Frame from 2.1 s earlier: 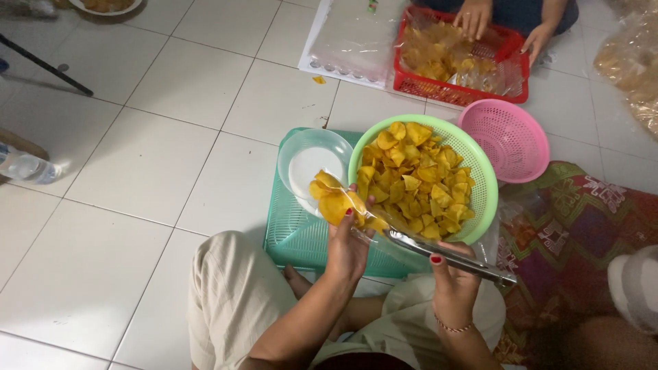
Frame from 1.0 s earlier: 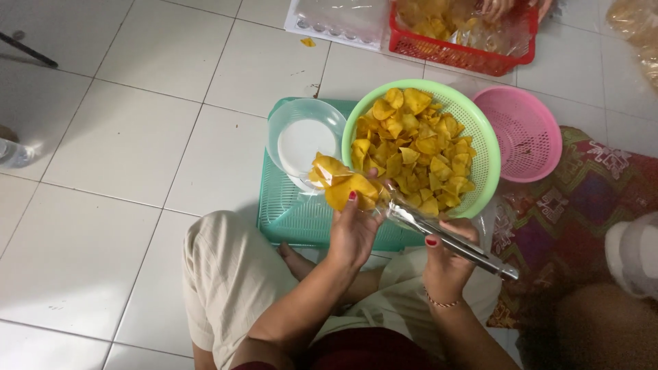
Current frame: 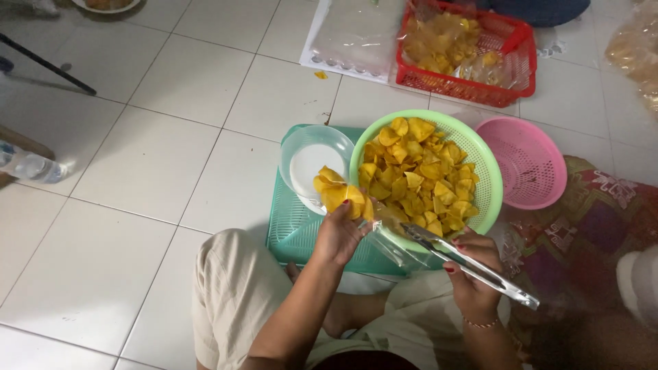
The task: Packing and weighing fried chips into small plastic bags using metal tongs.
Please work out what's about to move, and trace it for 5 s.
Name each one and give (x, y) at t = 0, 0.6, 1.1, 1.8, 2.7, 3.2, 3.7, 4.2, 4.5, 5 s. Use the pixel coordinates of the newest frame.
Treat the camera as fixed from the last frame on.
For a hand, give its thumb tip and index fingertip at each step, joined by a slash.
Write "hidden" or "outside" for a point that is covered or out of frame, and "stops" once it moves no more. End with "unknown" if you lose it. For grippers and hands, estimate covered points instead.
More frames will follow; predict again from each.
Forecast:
metal tongs: (468, 263) (417, 244) (385, 229) (437, 240) (450, 227) (452, 216) (474, 219) (462, 217) (483, 225) (439, 215)
small plastic bag of chips: (350, 201) (329, 176) (317, 170) stops
left hand: (347, 204)/(356, 191) (321, 180)/(313, 163) (320, 222)/(303, 192) (320, 243)/(305, 213) (328, 247)/(326, 221) (327, 245)/(315, 214) (325, 247)/(321, 219) (327, 249)/(321, 217) stops
right hand: (441, 263)/(458, 248) (394, 245)/(407, 230) (362, 229)/(373, 217) (408, 247)/(435, 216) (425, 224)/(462, 197) (431, 218)/(454, 203) (455, 218)/(474, 207) (444, 219)/(463, 207) (462, 216)/(475, 212) (415, 221)/(442, 192)

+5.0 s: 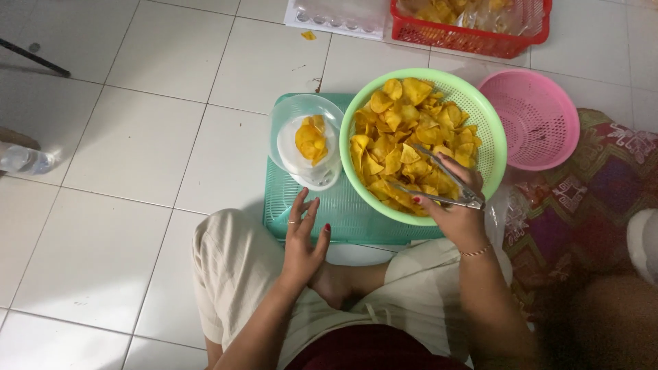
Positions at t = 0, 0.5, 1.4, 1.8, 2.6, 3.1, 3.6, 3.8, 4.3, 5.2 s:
metal tongs: (442, 183) (478, 174) (461, 207) (464, 201) (467, 202) (471, 203) (466, 207) (464, 208) (462, 209) (456, 215)
right hand: (417, 190)/(445, 157) (452, 173)/(463, 163) (436, 212)/(450, 191) (441, 202)/(454, 187) (443, 203)/(458, 186) (447, 204)/(465, 185) (442, 204)/(461, 186) (440, 205)/(459, 188) (437, 208)/(454, 191) (431, 215)/(450, 198)

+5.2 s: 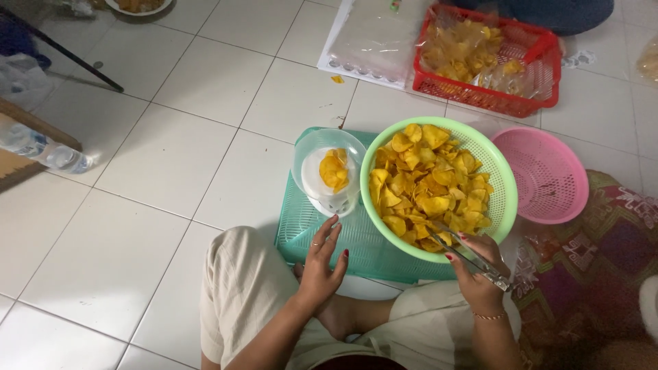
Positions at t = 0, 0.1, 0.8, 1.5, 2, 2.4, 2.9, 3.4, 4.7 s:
metal tongs: (470, 256) (467, 259) (493, 260) (428, 258) (415, 253) (410, 246) (410, 245) (401, 246) (394, 260)
small plastic bag of chips: (334, 172) (334, 172) (334, 172) (334, 172) (334, 172) (335, 178) (333, 181) (331, 185) (325, 193)
left hand: (345, 255)/(342, 225) (345, 255)/(342, 224) (345, 255)/(342, 224) (346, 256)/(342, 225) (346, 257)/(342, 226) (351, 261)/(348, 230) (355, 263)/(352, 232) (356, 266)/(356, 235) (357, 262)/(353, 232)
right hand: (446, 254)/(465, 239) (442, 257)/(461, 242) (466, 252)/(485, 238) (413, 255)/(417, 249) (396, 251)/(404, 247) (391, 245)/(399, 243) (388, 240)/(399, 238) (378, 244)/(391, 237) (369, 252)/(383, 243)

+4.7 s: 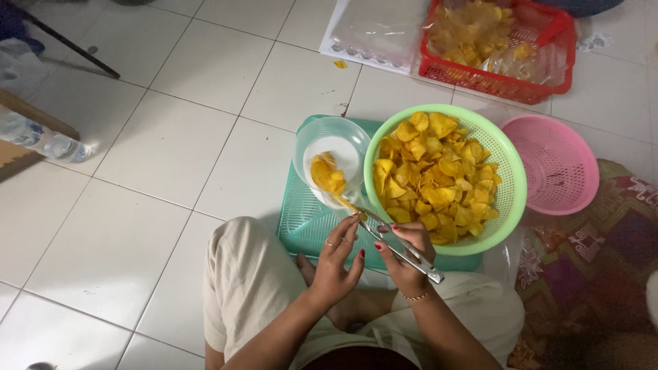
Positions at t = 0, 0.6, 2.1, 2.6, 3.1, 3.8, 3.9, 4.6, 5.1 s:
metal tongs: (401, 249) (401, 243) (385, 234) (380, 237) (388, 241) (389, 251) (389, 251) (377, 240) (377, 237)
left hand: (363, 250)/(359, 219) (364, 252)/(361, 221) (358, 248)/(358, 223) (354, 244)/(355, 219) (356, 247)/(355, 220) (359, 248)/(359, 221) (358, 248)/(358, 222) (369, 262)/(374, 239) (366, 259)/(371, 236)
right hand: (375, 240)/(389, 231) (372, 236)/(390, 227) (364, 234)/(384, 224) (380, 253)/(391, 224) (385, 253)/(394, 235) (390, 254)/(390, 249) (391, 255)/(390, 250) (382, 248)/(381, 244) (377, 245)/(382, 239)

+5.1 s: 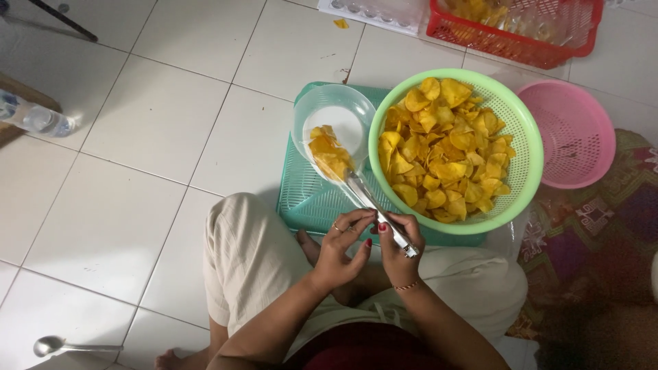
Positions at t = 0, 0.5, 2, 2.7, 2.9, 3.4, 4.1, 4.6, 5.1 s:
metal tongs: (380, 214) (391, 231) (471, 155) (632, 142) (584, 174) (615, 209) (527, 209) (506, 232) (512, 244)
small plastic bag of chips: (333, 159) (337, 150) (377, 106) (599, 116) hidden hidden hidden hidden hidden
left hand: (369, 238)/(374, 214) (347, 221)/(353, 199) (301, 192)/(304, 184) (311, 197)/(314, 186) (310, 195)/(314, 184) (304, 172)/(287, 156) (319, 158)/(301, 127) (295, 144)/(285, 133) (305, 143)/(307, 133)
right hand: (380, 223)/(385, 216) (388, 246)/(399, 228) (470, 181)/(484, 163) (627, 149)/(642, 139) (583, 181)/(593, 170) (656, 206)/outside (529, 178)/(527, 170) (523, 184)/(516, 172) (515, 189)/(509, 182)

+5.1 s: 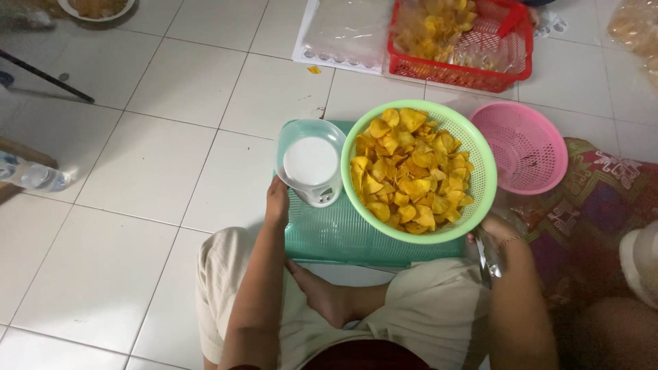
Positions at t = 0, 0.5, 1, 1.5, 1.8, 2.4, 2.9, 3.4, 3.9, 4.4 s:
metal tongs: (487, 255) (488, 257) (517, 267) (489, 224) (501, 215) (505, 206) (539, 252) (513, 316) (438, 282) (420, 274)
empty clear plastic bag: hidden hidden hidden hidden hidden (486, 223) (507, 225) (452, 303) (397, 297) (390, 286)
left hand: (283, 178)/(285, 169) (287, 179)/(285, 169) (274, 195)/(271, 184) (338, 260)/(347, 250) (365, 266)/(374, 259) (367, 263)/(377, 257) (400, 254)/(414, 267) (434, 281)/(459, 263) (385, 289)/(402, 272) (393, 288)/(388, 282)
right hand: (480, 202)/(476, 197) (473, 204)/(470, 205) (497, 229)/(490, 225) (483, 227)/(497, 227) (484, 220)/(497, 214) (496, 207)/(501, 203) (521, 236)/(525, 234) (481, 317)/(481, 292) (417, 283)/(419, 277) (400, 280)/(401, 278)

